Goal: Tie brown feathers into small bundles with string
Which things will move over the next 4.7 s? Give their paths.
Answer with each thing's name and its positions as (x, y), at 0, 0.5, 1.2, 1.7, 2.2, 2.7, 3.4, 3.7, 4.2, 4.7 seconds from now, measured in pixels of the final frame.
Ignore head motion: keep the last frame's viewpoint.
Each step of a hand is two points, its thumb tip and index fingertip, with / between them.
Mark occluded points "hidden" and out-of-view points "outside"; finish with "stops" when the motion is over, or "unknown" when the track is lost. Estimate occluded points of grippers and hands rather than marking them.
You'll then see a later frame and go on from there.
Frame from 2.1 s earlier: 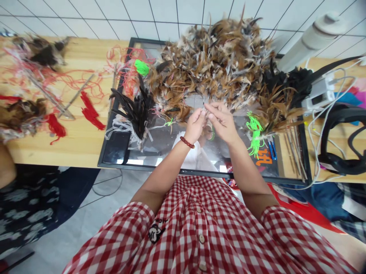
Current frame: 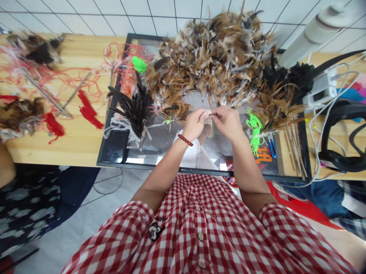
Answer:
untied bunch of brown feathers: (205, 123) (204, 121) (205, 123) (206, 125) (204, 129) (203, 126) (197, 123) (199, 122) (206, 127) (205, 127)
left hand: (209, 112)/(207, 119) (208, 106)/(206, 116) (213, 107)/(209, 117) (215, 108)/(211, 119) (214, 108)/(210, 120) (207, 103)/(204, 116) (197, 98)/(197, 111) (201, 101)/(199, 112) (214, 109)/(210, 121) (214, 109)/(210, 121)
right hand: (212, 117)/(208, 118) (212, 107)/(213, 110) (209, 109)/(207, 104) (210, 110)/(208, 114) (210, 109)/(207, 114) (207, 114)/(199, 103) (208, 102)/(209, 104) (206, 121)/(206, 123) (215, 105)/(214, 108) (217, 106)/(216, 110)

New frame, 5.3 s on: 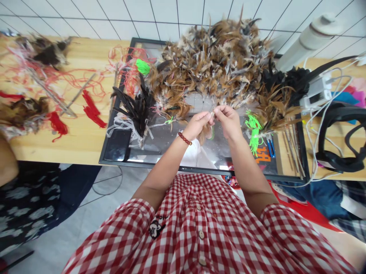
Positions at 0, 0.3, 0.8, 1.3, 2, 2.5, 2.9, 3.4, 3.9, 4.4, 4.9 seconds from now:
untied bunch of brown feathers: (205, 129) (205, 129) (204, 128) (204, 129) (200, 127) (198, 125) (198, 125) (202, 121) (205, 122) (199, 117) (199, 118)
left hand: (216, 111)/(210, 123) (215, 112)/(210, 124) (212, 107)/(208, 118) (214, 108)/(209, 120) (209, 105)/(205, 116) (203, 102)/(201, 113) (203, 102)/(201, 113) (207, 105)/(205, 112) (210, 107)/(206, 117) (203, 103)/(202, 113) (201, 104)/(201, 113)
right hand: (215, 108)/(215, 112) (218, 105)/(217, 111) (216, 115)/(216, 118) (216, 109)/(214, 106) (227, 105)/(226, 106) (221, 113)/(216, 110) (211, 118)/(215, 120) (203, 117)/(205, 122) (208, 113)/(210, 112) (221, 110)/(221, 112) (218, 116)/(216, 117)

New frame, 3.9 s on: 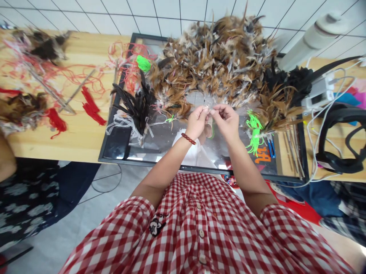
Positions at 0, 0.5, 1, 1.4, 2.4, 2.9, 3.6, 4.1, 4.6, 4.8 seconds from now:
untied bunch of brown feathers: (206, 121) (200, 116) (200, 117) (206, 117) (205, 118) (206, 118) (209, 121) (207, 120) (211, 122) (211, 123)
left hand: (212, 106)/(208, 116) (204, 102)/(204, 112) (202, 102)/(202, 112) (208, 111)/(209, 118) (210, 109)/(209, 118) (212, 106)/(208, 117) (214, 107)/(210, 118) (211, 107)/(210, 116) (218, 113)/(213, 122) (218, 113)/(213, 121)
right hand: (210, 112)/(211, 111) (223, 109)/(222, 111) (219, 115)/(217, 116) (213, 115)/(209, 116) (228, 119)/(224, 120) (221, 112)/(219, 106) (218, 111)/(218, 113) (221, 120)/(220, 124) (217, 113)/(216, 113) (220, 111)/(216, 106)

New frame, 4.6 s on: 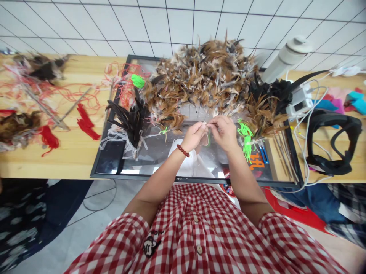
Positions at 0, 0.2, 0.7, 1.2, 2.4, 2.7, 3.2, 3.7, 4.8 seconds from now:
untied bunch of brown feathers: (204, 132) (203, 133) (204, 137) (200, 135) (194, 131) (196, 132) (198, 134) (200, 135) (203, 141)
left hand: (209, 124)/(205, 132) (208, 124)/(205, 131) (212, 124)/(208, 133) (207, 121)/(203, 130) (198, 114)/(196, 123) (200, 116)/(198, 124) (199, 118)/(197, 123) (202, 120)/(200, 125) (211, 127)/(205, 137)
right hand: (208, 124)/(208, 123) (210, 122)/(207, 117) (206, 122)/(208, 127) (208, 121)/(202, 118) (227, 129)/(227, 128) (225, 118)/(221, 119) (206, 131)/(205, 130) (209, 132)/(202, 133) (209, 128)/(209, 130)

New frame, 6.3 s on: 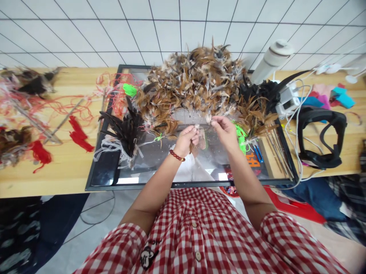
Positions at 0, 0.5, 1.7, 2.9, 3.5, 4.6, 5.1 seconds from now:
untied bunch of brown feathers: (194, 141) (188, 137) (146, 166) (149, 156) (159, 161) (205, 104) (174, 122)
brown feather bundle tied with green string: (169, 130) (169, 130) (169, 130) (171, 133) (177, 135) (228, 125) (199, 114)
left hand: (200, 126)/(197, 134) (189, 121)/(188, 127) (142, 146)/(144, 156) (146, 144)/(145, 148) (163, 155)/(165, 160) (207, 107)/(207, 108) (180, 122)/(177, 123)
right hand: (212, 123)/(210, 122) (211, 126)/(206, 127) (210, 113)/(206, 108) (173, 132)/(171, 133) (188, 151)/(191, 148) (230, 132)/(229, 123) (204, 125)/(197, 116)

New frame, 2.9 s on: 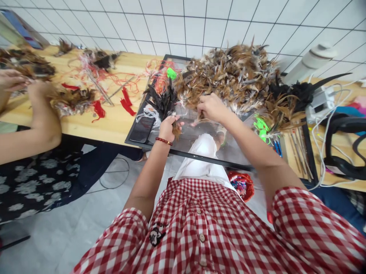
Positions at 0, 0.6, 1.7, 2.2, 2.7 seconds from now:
untied bunch of brown feathers: (176, 127) (188, 127) (233, 94) (205, 100) (195, 95)
brown feather bundle tied with green string: (197, 113) (202, 116) (251, 115) (227, 101) (215, 116)
left hand: (176, 116)/(176, 119) (192, 123)/(192, 129) (234, 97)/(234, 98) (210, 101)/(207, 102) (199, 94)/(198, 97)
right hand: (200, 111)/(197, 113) (210, 130)/(212, 130) (253, 120)/(253, 114) (229, 111)/(224, 102) (221, 120)/(215, 110)

